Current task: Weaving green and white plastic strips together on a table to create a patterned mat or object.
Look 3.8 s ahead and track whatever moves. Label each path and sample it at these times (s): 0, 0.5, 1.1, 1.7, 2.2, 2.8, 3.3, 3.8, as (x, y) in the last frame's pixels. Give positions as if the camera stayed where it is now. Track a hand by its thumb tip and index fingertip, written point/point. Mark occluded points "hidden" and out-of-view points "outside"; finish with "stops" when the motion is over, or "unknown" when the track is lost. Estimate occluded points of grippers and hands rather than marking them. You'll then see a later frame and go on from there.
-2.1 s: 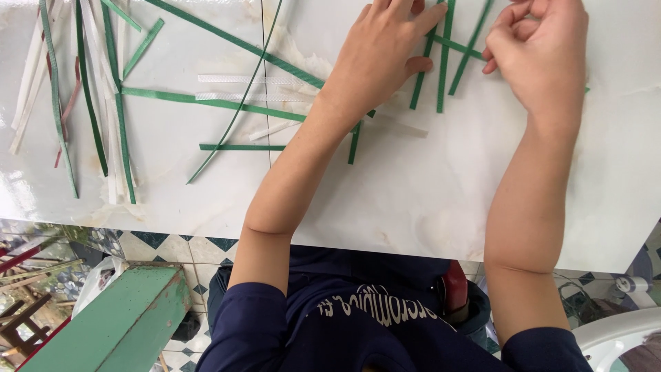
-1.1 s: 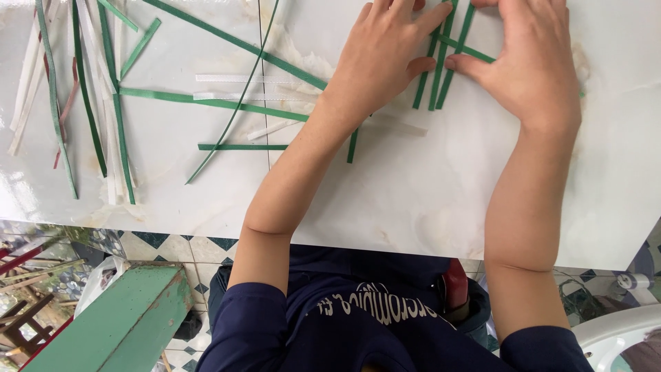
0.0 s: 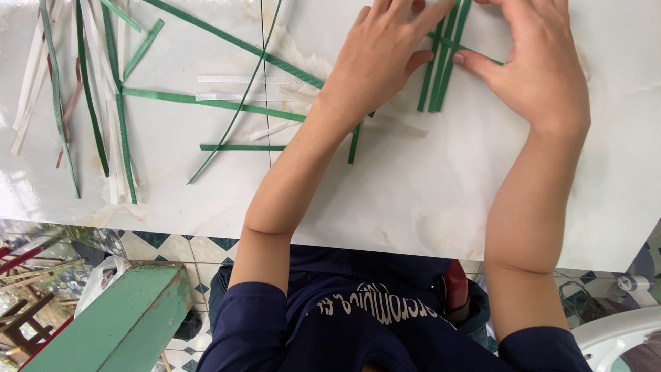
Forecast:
long green plastic strip: (503, 64) (510, 59) (506, 59) (506, 65) (509, 73) (511, 71) (510, 79) (515, 76)
left hand: (423, 52)/outside (414, 48)/outside (450, 87)/(455, 33) (452, 87)/(458, 30) (450, 86)/(461, 24) (427, 86)/(446, 8) (430, 87)/(439, 19) (428, 86)/(441, 23)
right hand: (459, 56)/(479, 5) (472, 56)/(488, 35) (479, 58)/(475, 46) (481, 60)/(472, 54) (482, 72)/(474, 68) (460, 59)/(469, 32) (464, 63)/(463, 38) (468, 64)/(465, 36)

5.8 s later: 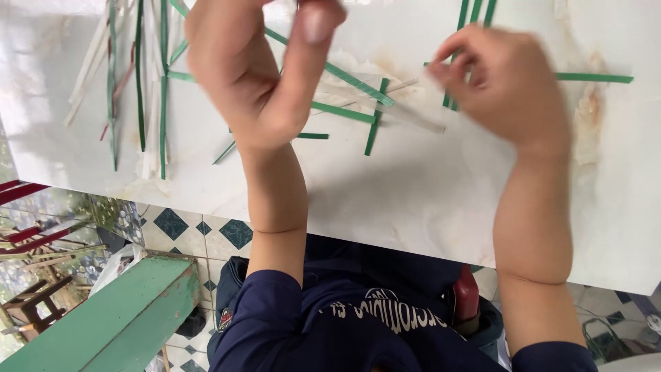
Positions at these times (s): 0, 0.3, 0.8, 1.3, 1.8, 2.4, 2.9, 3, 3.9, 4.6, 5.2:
green plastic strip: (473, 23) (473, 23) (473, 23) (473, 23) (473, 23) (473, 23) (473, 23) (473, 23) (473, 23) (475, 35) (475, 37)
translucent white plastic strip: (356, 101) (356, 101) (356, 101) (356, 101) (320, 94) (352, 85) (415, 91) (446, 84) (575, 10) (650, 44) (571, 28)
short green plastic strip: (376, 117) (376, 117) (376, 112) (380, 136) (381, 159) stops
long light green plastic strip: (318, 106) (318, 106) (318, 106) (263, 94) (266, 107) stops
left hand: (311, 2)/(322, 24) (181, 48)/(211, 14) (56, 99)/(69, 80) (73, 97)/(87, 84) (59, 107)/(79, 94) (59, 119)/(62, 94) (334, 64)/(361, 33) (402, 80)/(405, 36) (453, 45)/(453, 5) (476, 90)/(458, 28) (470, 89)/(452, 41)
right hand: (433, 66)/(443, 65) (379, 84)/(397, 93) (390, 135)/(395, 122) (400, 134)/(387, 130) (404, 98)/(398, 91) (436, 93)/(436, 97) (489, 94)/(491, 100) (503, 80)/(514, 83) (608, 10)/(607, 20) outside/(591, 2) outside/(557, 14)

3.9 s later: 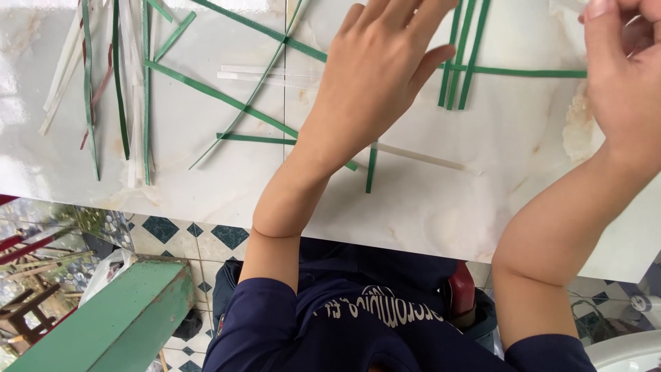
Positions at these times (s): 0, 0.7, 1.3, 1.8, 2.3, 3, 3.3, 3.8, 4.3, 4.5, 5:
green plastic strip: (464, 35) (466, 29) (466, 31) (463, 34) (460, 38) (453, 38) (454, 39) (455, 45) stops
green plastic strip: (478, 36) (478, 36) (478, 36) (478, 36) (478, 36) (461, 40) (461, 43) (460, 50) stops
long green plastic strip: (527, 72) (527, 72) (527, 72) (527, 72) (520, 63) (511, 63) (510, 62) (514, 72) stops
translucent white plastic strip: (570, 6) (642, 39) (562, 22) (543, 25) (539, 32) (505, 46) (504, 54) (523, 58) stops
translucent white plastic strip: (408, 153) (408, 153) (408, 153) (408, 153) (408, 153) (408, 153) (408, 153) (408, 153) (408, 153) (408, 151) (427, 161)
left hand: (446, 44)/(446, 2) (467, 85)/(449, 23) (461, 84)/(443, 36) (458, 85)/(441, 43) (438, 91)/outside (429, 62)/(439, 35) (428, 58)/(442, 38) (413, 71)/(436, 24) (322, 114)/(316, 82) (177, 232)/(191, 218) (230, 241)/(265, 234)
right hand: (600, 2)/(599, 13) outside outside/(547, 6) (526, 6)/(510, 8) (505, 27)/(504, 18) (481, 62)/(478, 37) (481, 62)/(476, 40) (509, 44)/(505, 26) (424, 164)/(428, 142) (444, 168)/(442, 157) (462, 199)/(458, 197)

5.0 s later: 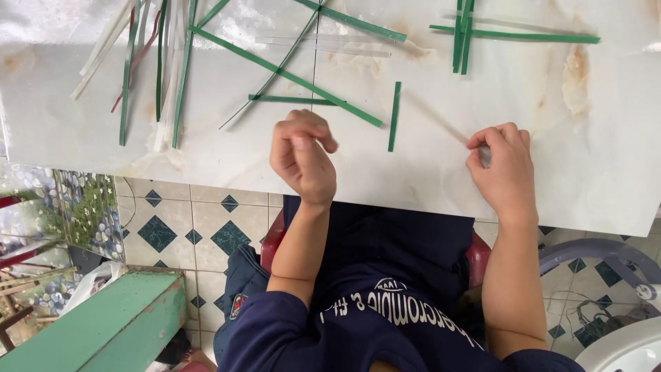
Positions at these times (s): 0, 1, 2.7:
green plastic strip: (459, 14) (459, 14) outside
green plastic strip: (464, 14) (464, 14) outside
green plastic strip: (469, 18) (469, 18) outside
long green plastic strip: (515, 36) (515, 36) (493, 30)
translucent white plastic strip: (518, 25) (518, 25) (497, 20)
translucent white plastic strip: (442, 122) (403, 91) (404, 91)
short green plastic strip: (395, 117) (375, 117) (371, 105)
short dark green plastic strip: (297, 100) (299, 118) (560, 1)
left hand: (287, 132)/(316, 136) (312, 125)/(314, 125) (475, 67)/outside
right hand: (476, 153)/(473, 151) (385, 148)/(389, 138) outside

